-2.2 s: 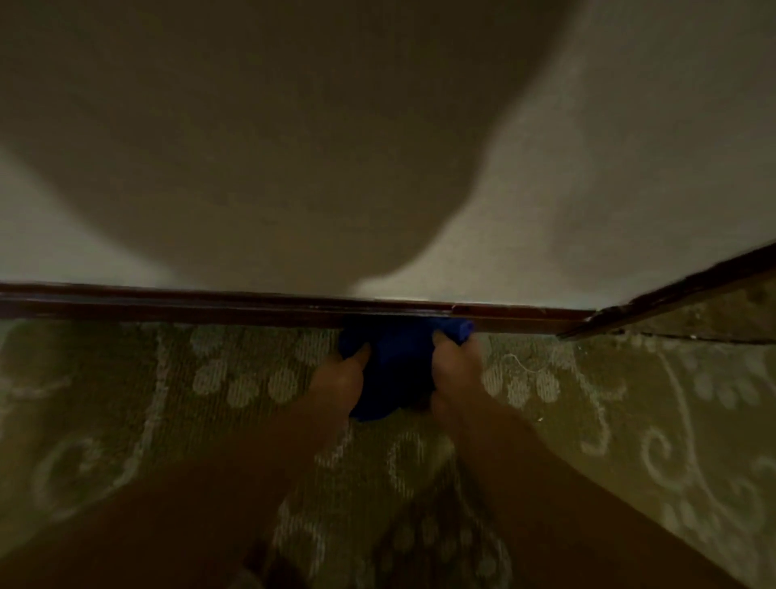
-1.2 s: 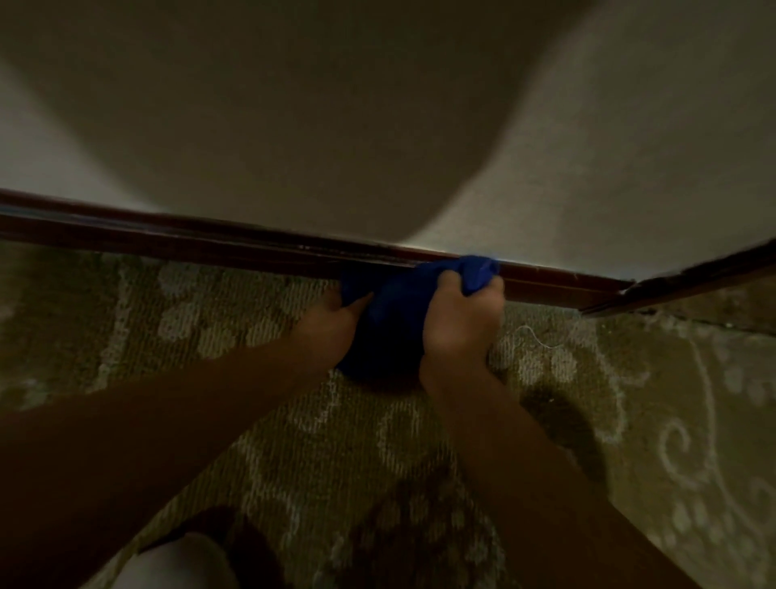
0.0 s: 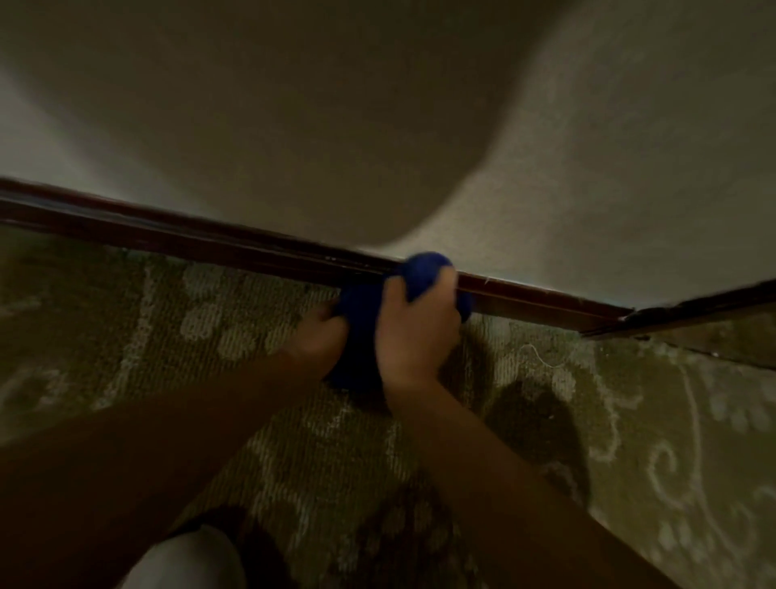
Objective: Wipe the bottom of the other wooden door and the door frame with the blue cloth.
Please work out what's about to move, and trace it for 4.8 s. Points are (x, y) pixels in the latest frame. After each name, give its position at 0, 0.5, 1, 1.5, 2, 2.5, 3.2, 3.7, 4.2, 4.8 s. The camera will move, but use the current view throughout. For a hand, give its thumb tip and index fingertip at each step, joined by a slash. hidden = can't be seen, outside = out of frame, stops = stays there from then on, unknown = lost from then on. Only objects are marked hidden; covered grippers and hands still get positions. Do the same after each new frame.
blue cloth: (369, 318) (334, 320) (325, 320) (340, 316) (329, 310) (375, 326) (384, 308) (399, 306) (377, 316) outside
left hand: (353, 319)/(358, 300) (328, 329)/(332, 319) (319, 333)/(324, 323) (302, 296)/(306, 298) (269, 268)/(273, 262) (336, 279)/(327, 283) (332, 267)/(329, 263) (349, 263)/(338, 265) (346, 282)/(340, 274) outside
right hand: (408, 269)/(426, 267) (367, 268)/(382, 262) (363, 268)/(380, 264) (398, 275)/(418, 277) (387, 279)/(394, 273) (420, 325)/(429, 321) (439, 293)/(452, 289) (456, 289)/(464, 287) (426, 283)/(437, 279) (20, 285)/(42, 302)

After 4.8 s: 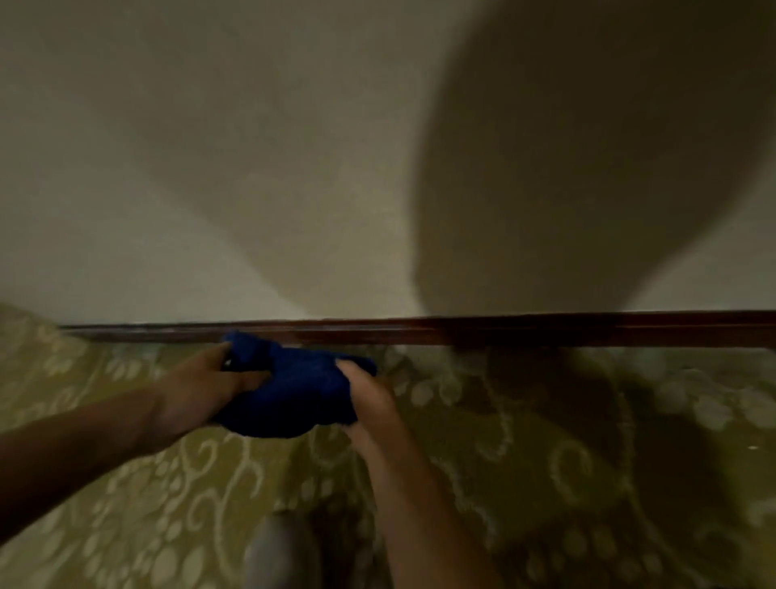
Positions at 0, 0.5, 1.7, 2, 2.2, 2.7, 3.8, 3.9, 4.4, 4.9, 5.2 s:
blue cloth: (295, 386) (367, 382) (355, 363) (385, 362) (366, 356) (356, 358) (306, 352) (318, 352) (348, 356) (336, 353) (375, 359)
left hand: (271, 379)/(276, 356) (346, 370)/(346, 363) (330, 360)/(337, 355) (359, 354)/(367, 344) (351, 356)/(362, 351) (343, 361)/(351, 350) (276, 331)/(284, 330) (290, 330)/(293, 326) (318, 328)/(329, 331) (309, 330)/(312, 327) (339, 342)/(345, 339)
right hand: (329, 362)/(332, 373) (395, 370)/(417, 360) (374, 343)/(384, 340) (416, 341)/(428, 342) (393, 329)/(405, 331) (378, 332)/(381, 328) (327, 342)/(337, 343) (339, 344)/(350, 343) (366, 347)/(383, 345) (361, 345)/(370, 342) (398, 345)/(416, 351)

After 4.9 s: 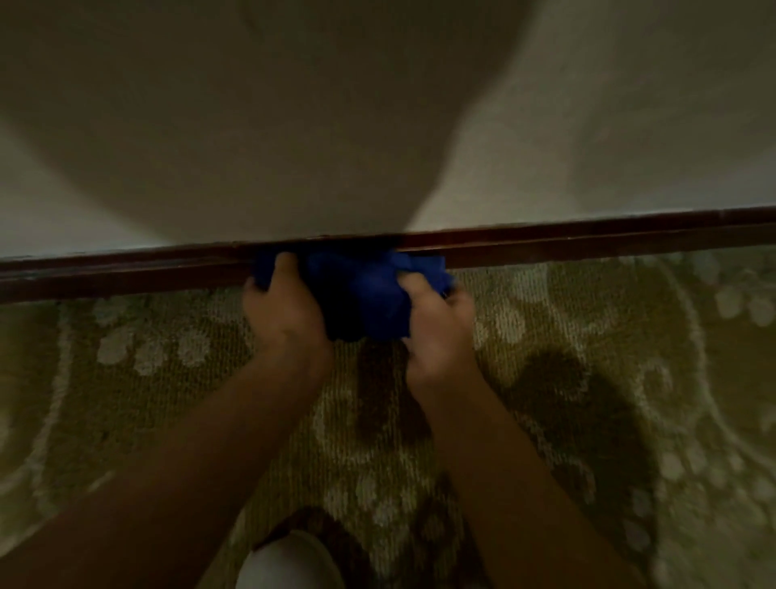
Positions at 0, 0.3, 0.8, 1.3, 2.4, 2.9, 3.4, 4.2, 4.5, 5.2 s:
blue cloth: (354, 291) (420, 295) (347, 297) (236, 315) (166, 351) (87, 312) (125, 324) (146, 316) (109, 318) (20, 328)
left hand: (295, 258)/(295, 252) (358, 272)/(349, 268) (283, 277)/(284, 278) (159, 295)/(181, 285) (73, 327)/(98, 319) (38, 312)/(35, 313) (81, 313)/(112, 312) (131, 316)/(159, 312) (94, 323)/(127, 317) (4, 333)/(41, 336)
right hand: (399, 275)/(415, 268) (466, 270)/(480, 276) (388, 265)/(408, 268) (279, 282)/(305, 278) (217, 333)/(213, 343) (144, 315)/(151, 304) (154, 312)/(183, 293) (150, 272)/(151, 272) (84, 282)/(118, 273) outside/(1, 288)

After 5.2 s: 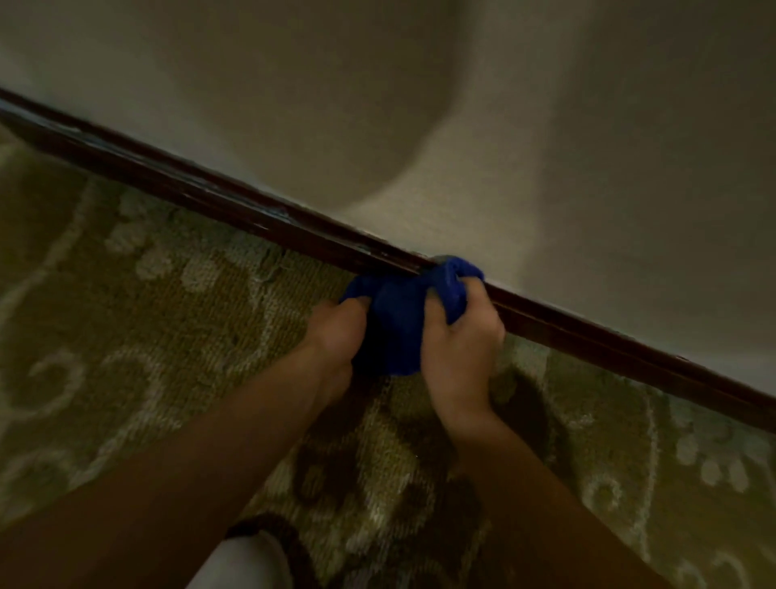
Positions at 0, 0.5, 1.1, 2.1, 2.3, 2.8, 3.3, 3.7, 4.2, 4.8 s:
blue cloth: (400, 316) (362, 309) (323, 276) (372, 317) (355, 335) (326, 302) (338, 298) (285, 270) (251, 262) (237, 249)
left hand: (367, 308)/(360, 311) (333, 302)/(341, 305) (275, 236)/(272, 240) (313, 282)/(336, 283) (306, 305)/(313, 312) (298, 266)/(310, 263) (303, 258)/(312, 266) (266, 252)/(282, 261) (226, 236)/(239, 245) (192, 225)/(219, 239)
right hand: (436, 291)/(438, 290) (387, 271)/(389, 274) (359, 279)/(369, 267) (442, 306)/(430, 311) (426, 329)/(422, 324) (372, 297)/(406, 297) (404, 292)/(413, 291) (326, 239)/(338, 240) (286, 222)/(292, 221) (294, 219)/(311, 230)

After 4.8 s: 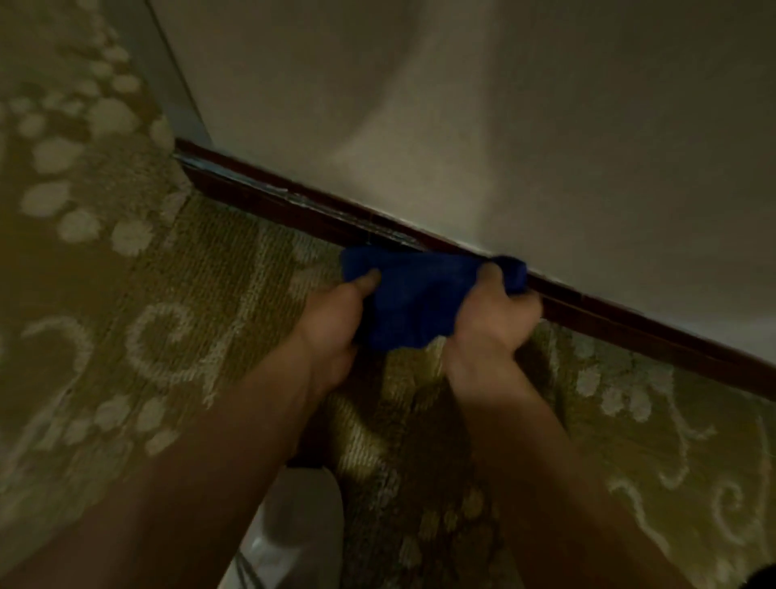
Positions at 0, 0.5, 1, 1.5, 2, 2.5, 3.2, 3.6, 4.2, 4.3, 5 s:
blue cloth: (418, 294) (359, 270) (349, 266) (304, 243) (308, 270) (253, 353) (271, 245) (245, 233) (342, 263) (414, 287) (396, 282)
left hand: (379, 274)/(386, 279) (316, 248)/(315, 252) (326, 251)/(331, 252) (224, 179)/(234, 190) (256, 241)/(268, 245) (164, 307)/(168, 294) (220, 174)/(226, 179) (179, 159)/(182, 162) (297, 204)/(309, 214) (368, 239)/(368, 238) (348, 258)/(366, 257)
right hand: (483, 267)/(492, 275) (418, 242)/(428, 252) (408, 246)/(419, 254) (353, 252)/(358, 242) (360, 265)/(368, 260) (343, 304)/(355, 310) (315, 261)/(321, 261) (279, 247)/(296, 242) (397, 264)/(398, 270) (467, 283)/(460, 289) (461, 259)/(474, 262)

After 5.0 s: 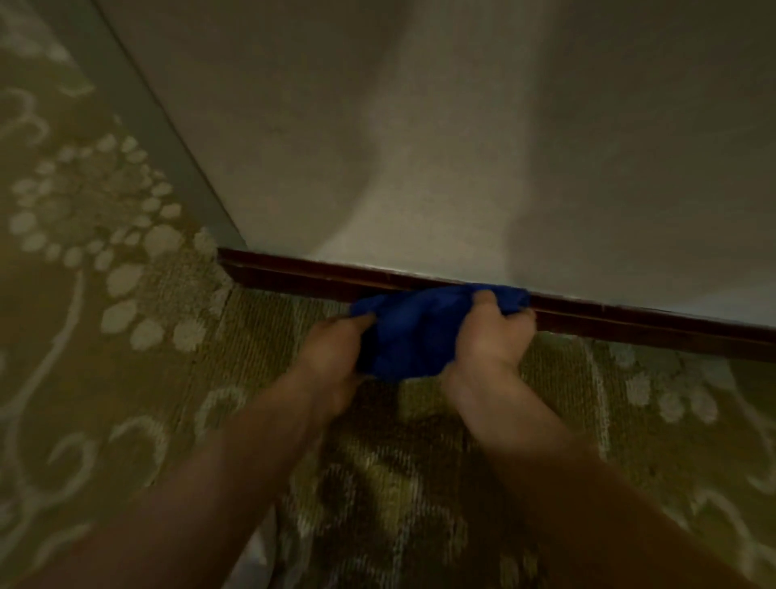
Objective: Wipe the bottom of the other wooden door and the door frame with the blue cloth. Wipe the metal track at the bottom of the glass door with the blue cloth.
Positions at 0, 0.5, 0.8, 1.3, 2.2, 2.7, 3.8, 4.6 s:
blue cloth: (422, 329) (376, 321) (253, 300) (262, 306) (338, 348) (244, 327) outside outside
left hand: (374, 316)/(390, 312) (334, 308)/(342, 296) (192, 277)/(206, 276) (210, 291)/(228, 276) (269, 338)/(292, 299) (189, 274)/(185, 246) outside outside
right hand: (477, 296)/(491, 296) (450, 281)/(468, 291) (290, 284)/(306, 278) (300, 294)/(306, 287) (400, 308)/(390, 306) (320, 297)/(328, 293) outside outside

